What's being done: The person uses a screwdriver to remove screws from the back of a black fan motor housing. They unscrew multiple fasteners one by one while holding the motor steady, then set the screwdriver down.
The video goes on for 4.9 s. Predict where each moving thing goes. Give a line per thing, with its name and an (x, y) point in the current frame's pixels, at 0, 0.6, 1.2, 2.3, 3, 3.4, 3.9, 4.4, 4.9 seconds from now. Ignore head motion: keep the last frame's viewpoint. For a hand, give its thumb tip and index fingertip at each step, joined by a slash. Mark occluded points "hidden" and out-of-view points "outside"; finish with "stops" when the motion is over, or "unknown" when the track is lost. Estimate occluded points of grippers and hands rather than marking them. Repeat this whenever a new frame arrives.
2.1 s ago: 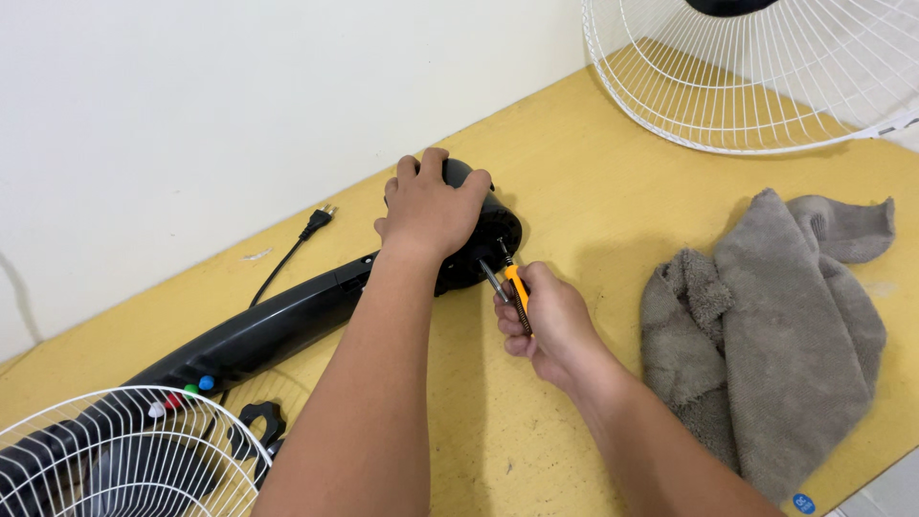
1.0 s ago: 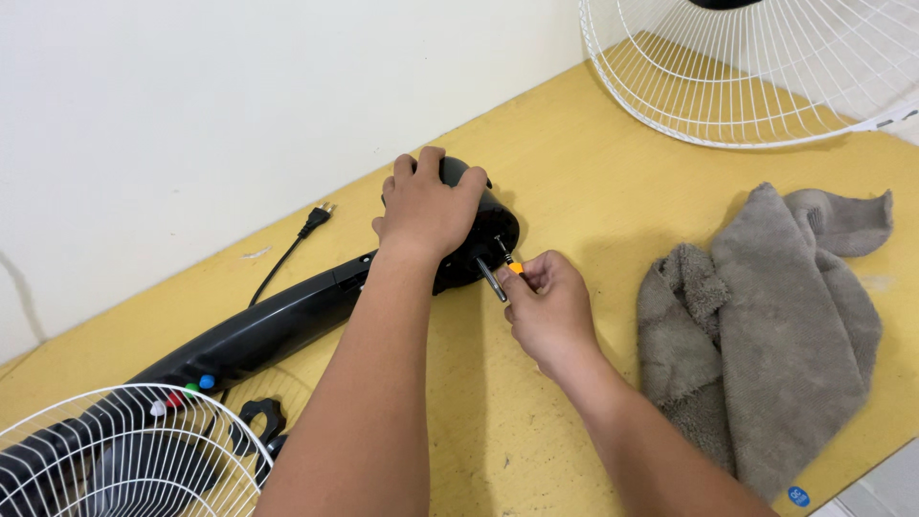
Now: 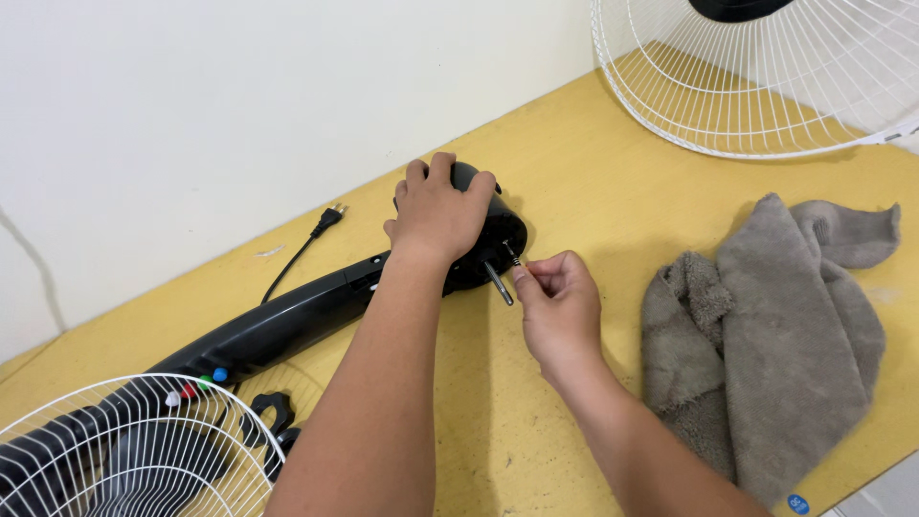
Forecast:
orange and black screwdriver: (524, 270) (524, 290) (522, 297) (523, 288) (524, 287) (524, 288) (527, 282) stops
left hand: (486, 185)/(449, 162) (511, 309)/(497, 219) (543, 347)/(461, 230) (558, 350)/(467, 229) (563, 345)/(466, 230) (560, 345)/(469, 231) (564, 342)/(463, 227) stops
right hand: (517, 268)/(529, 275) (521, 266)/(526, 268) (510, 261)/(516, 275) (517, 273)/(513, 295) (529, 275)/(521, 294) (534, 276)/(518, 297) (518, 273)/(528, 293) (520, 273)/(523, 298) (533, 271)/(525, 293)

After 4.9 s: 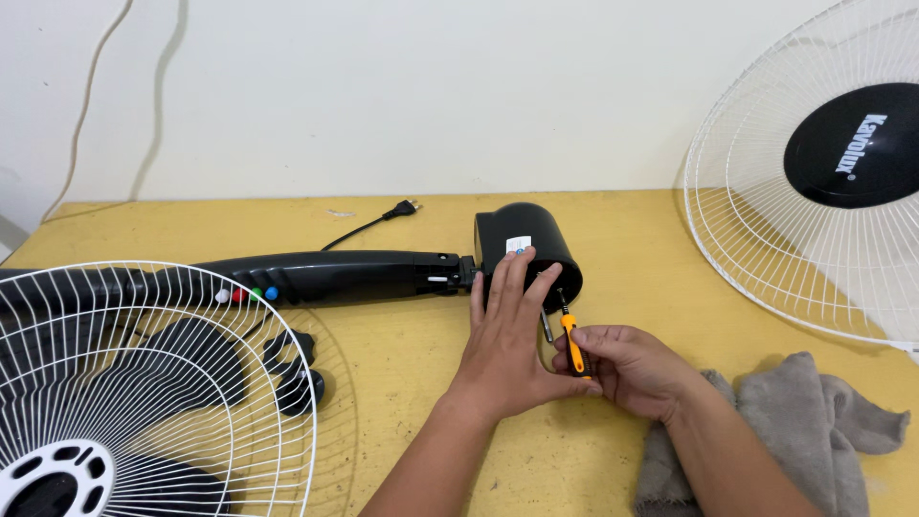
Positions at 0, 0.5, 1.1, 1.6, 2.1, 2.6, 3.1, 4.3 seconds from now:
right hand: (580, 329)/(564, 345) (585, 339)/(565, 348) (583, 335)/(571, 350) (581, 326)/(559, 342) (568, 330)/(583, 348) (573, 329)/(567, 346) (577, 332)/(570, 350) (570, 337)/(561, 348)

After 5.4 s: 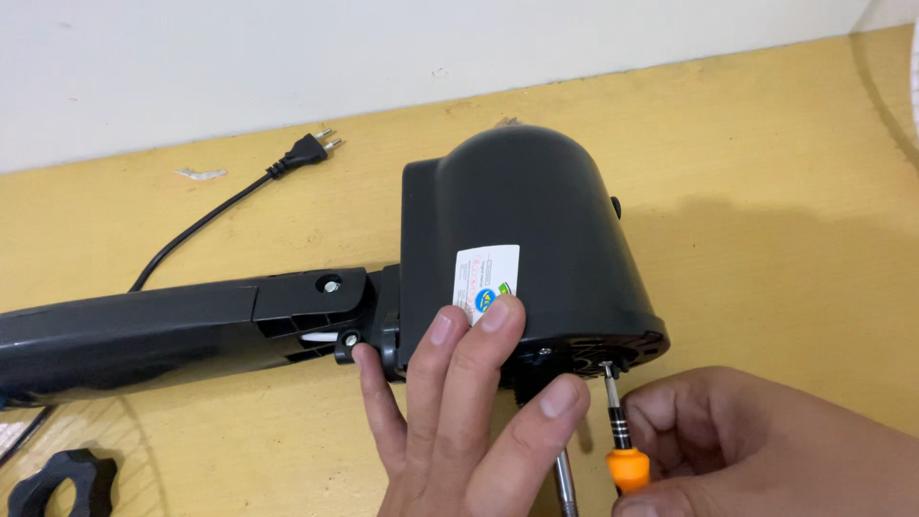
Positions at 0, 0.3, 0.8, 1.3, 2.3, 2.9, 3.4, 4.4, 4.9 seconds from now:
left hand: (587, 463)/(575, 385) (614, 486)/(590, 391) (622, 496)/(582, 394) (600, 477)/(592, 394) (614, 473)/(611, 401) (624, 485)/(613, 404) (622, 486)/(604, 399) (618, 476)/(606, 398) (619, 489)/(596, 404)
right hand: (633, 507)/(619, 491) (649, 513)/(645, 500) (640, 506)/(627, 509) outside outside/(644, 495) (639, 514)/(659, 490) (625, 498)/(650, 500) (637, 505)/outside (645, 510)/outside

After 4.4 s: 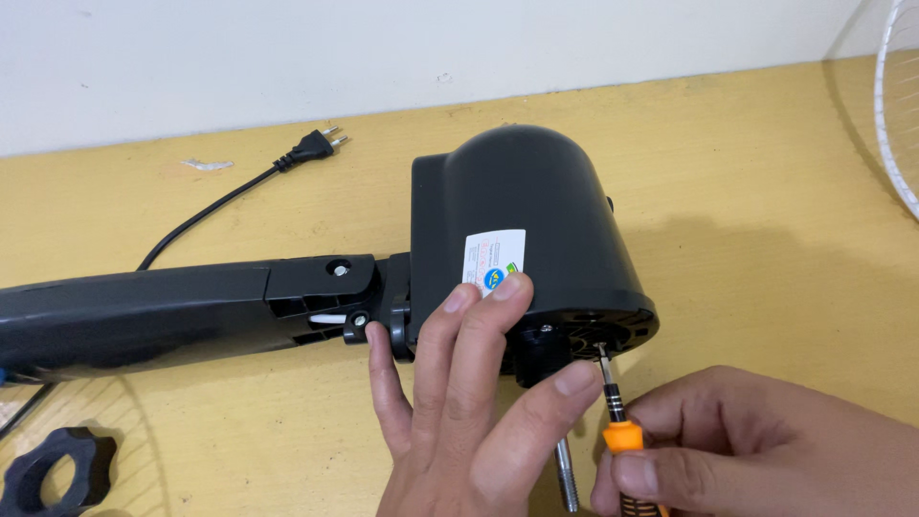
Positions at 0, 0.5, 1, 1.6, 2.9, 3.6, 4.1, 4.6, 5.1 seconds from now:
orange and black screwdriver: (625, 442) (627, 447) (622, 445) (622, 446) (620, 473) (606, 472) (605, 459) (606, 457) (596, 448)
small silver screw: (600, 346) (603, 346) (599, 343) (599, 346) hidden (585, 378) (586, 363) (588, 368) (581, 368)
left hand: (607, 448)/(597, 371) (608, 457)/(588, 376) (620, 460)/(587, 375) (609, 459)/(576, 372) outside/(579, 388) outside/(514, 416) outside/(489, 394) outside/(522, 384) (700, 144)/(538, 24)
right hand: (624, 479)/(620, 516) (632, 487)/(635, 513) (633, 497)/(616, 516) (626, 495)/outside outside/(590, 489) outside (585, 501)/(597, 497) (601, 484)/(574, 488) (581, 476)/(572, 480)

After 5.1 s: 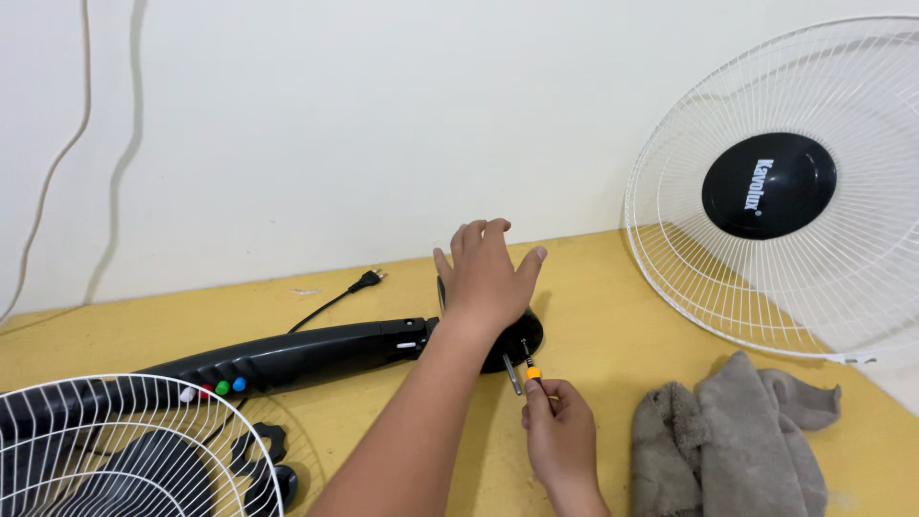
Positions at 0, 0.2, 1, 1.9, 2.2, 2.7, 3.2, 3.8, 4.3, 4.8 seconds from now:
left hand: (541, 255)/(499, 224) (545, 265)/(502, 251) (526, 289)/(501, 267) (532, 290)/(503, 267) stops
right hand: (530, 384)/(527, 395) (535, 379)/(533, 391) (532, 389)/(544, 395) (537, 364)/(524, 393) (524, 373)/(530, 388) (534, 368)/(525, 386) (528, 367)/(520, 387) (527, 372)/(534, 387) (519, 373)/(525, 382) (531, 363)/(523, 371)

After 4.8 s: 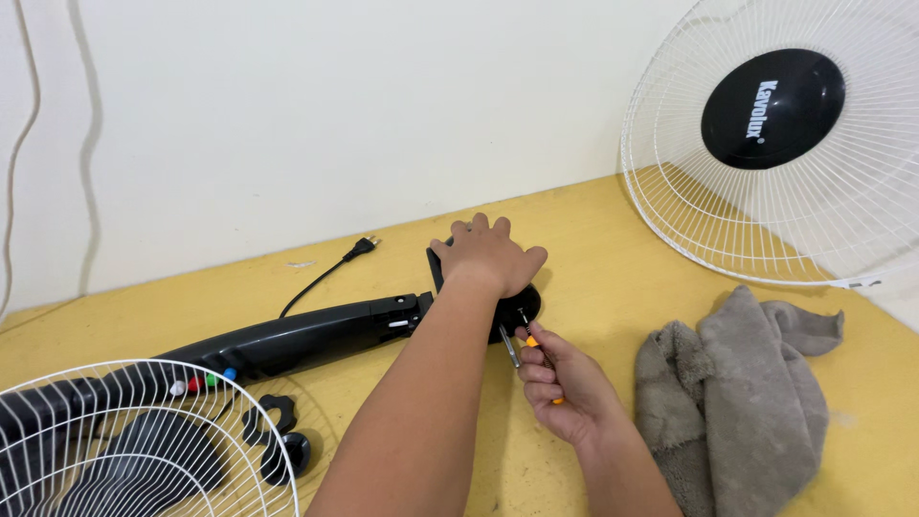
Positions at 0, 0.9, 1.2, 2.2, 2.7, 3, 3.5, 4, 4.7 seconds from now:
orange and black screwdriver: (533, 343) (529, 356) (535, 343) (539, 345) (536, 342) (539, 342) (536, 348) (584, 418) (574, 412)
small silver screw: (520, 312) (521, 310) (520, 311) (522, 313) (523, 311) (523, 312) (522, 313) (512, 344) (496, 393)
left hand: (532, 257)/(496, 231) (534, 254)/(498, 230) (533, 253)/(497, 231) (535, 254)/(499, 231) (534, 250)/(499, 231) (537, 255)/(500, 232) (537, 254)/(499, 233) (530, 351)/(532, 351) (506, 400)/(503, 412)
right hand: (533, 327)/(525, 336) (523, 338)/(526, 341) (523, 338)/(531, 350) (524, 339)/(527, 344) (525, 339)/(537, 347) (527, 337)/(535, 349) (542, 328)/(539, 343) (578, 393)/(563, 386) (561, 417)/(557, 412)

